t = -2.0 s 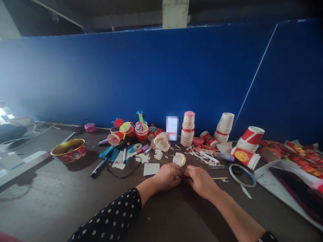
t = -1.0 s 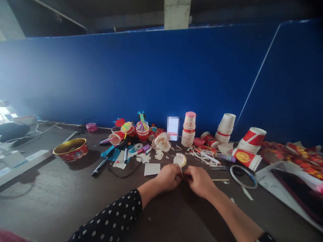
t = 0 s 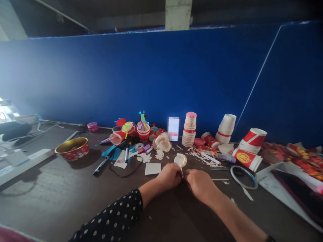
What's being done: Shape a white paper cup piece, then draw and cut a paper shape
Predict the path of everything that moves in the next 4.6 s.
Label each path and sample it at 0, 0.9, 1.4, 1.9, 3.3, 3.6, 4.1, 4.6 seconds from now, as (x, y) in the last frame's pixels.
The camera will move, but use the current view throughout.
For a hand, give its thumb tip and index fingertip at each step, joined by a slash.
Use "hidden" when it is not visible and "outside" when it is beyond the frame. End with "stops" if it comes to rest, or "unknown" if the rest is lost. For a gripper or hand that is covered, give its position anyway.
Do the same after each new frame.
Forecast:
thin wooden stick: (215, 179) (213, 178) (211, 176) hidden (210, 172) (213, 173) (210, 172) (209, 172)

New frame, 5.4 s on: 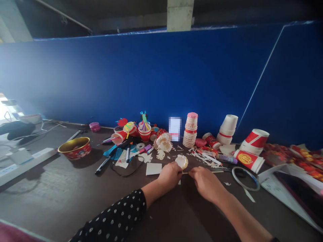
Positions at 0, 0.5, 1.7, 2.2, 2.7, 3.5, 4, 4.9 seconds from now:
thin wooden stick: (212, 172) (213, 171) (211, 170) (214, 170) (212, 170) (212, 169) (205, 170) (195, 171)

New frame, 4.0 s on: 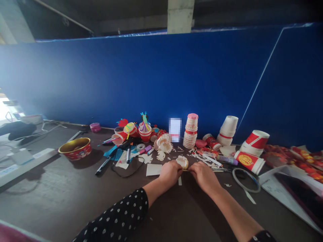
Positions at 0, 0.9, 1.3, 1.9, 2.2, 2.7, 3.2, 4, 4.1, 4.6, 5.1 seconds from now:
thin wooden stick: (206, 171) (195, 172) (213, 173) (213, 173) (213, 173) (213, 173) (213, 173) (213, 173) (213, 173) (194, 174) (218, 176)

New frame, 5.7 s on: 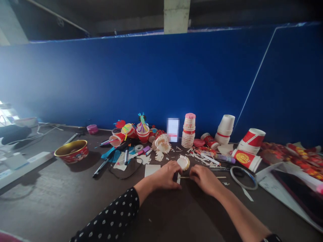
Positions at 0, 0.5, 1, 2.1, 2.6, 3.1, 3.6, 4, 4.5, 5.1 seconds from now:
thin wooden stick: (219, 177) (219, 178) (219, 178) (214, 180) (213, 180) (215, 183) (216, 185) stops
left hand: (180, 190)/(181, 176) (178, 186)/(179, 172) (183, 183)/(180, 179) (177, 178)/(180, 180) (177, 182)/(180, 181) (178, 180)/(179, 180) stops
right hand: (193, 176)/(191, 179) (193, 176)/(192, 179) (193, 176)/(192, 179) (183, 180)/(183, 184) (184, 180)/(183, 180) (185, 179)/(183, 180) (186, 179)/(184, 181) stops

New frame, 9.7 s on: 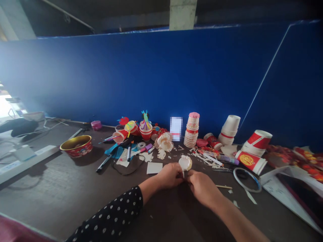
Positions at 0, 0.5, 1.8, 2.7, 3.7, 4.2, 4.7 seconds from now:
left hand: (181, 180)/(182, 181) (181, 181)/(182, 181) (182, 176)/(183, 178) (179, 178)/(182, 179) (176, 174)/(182, 174) (180, 175)/(182, 177) (179, 174)/(182, 177)
right hand: (190, 182)/(185, 184) (192, 182)/(187, 185) (188, 182)/(184, 181) (198, 183)/(189, 178) (198, 187)/(189, 175) (197, 190)/(189, 182) (196, 191)/(187, 181)

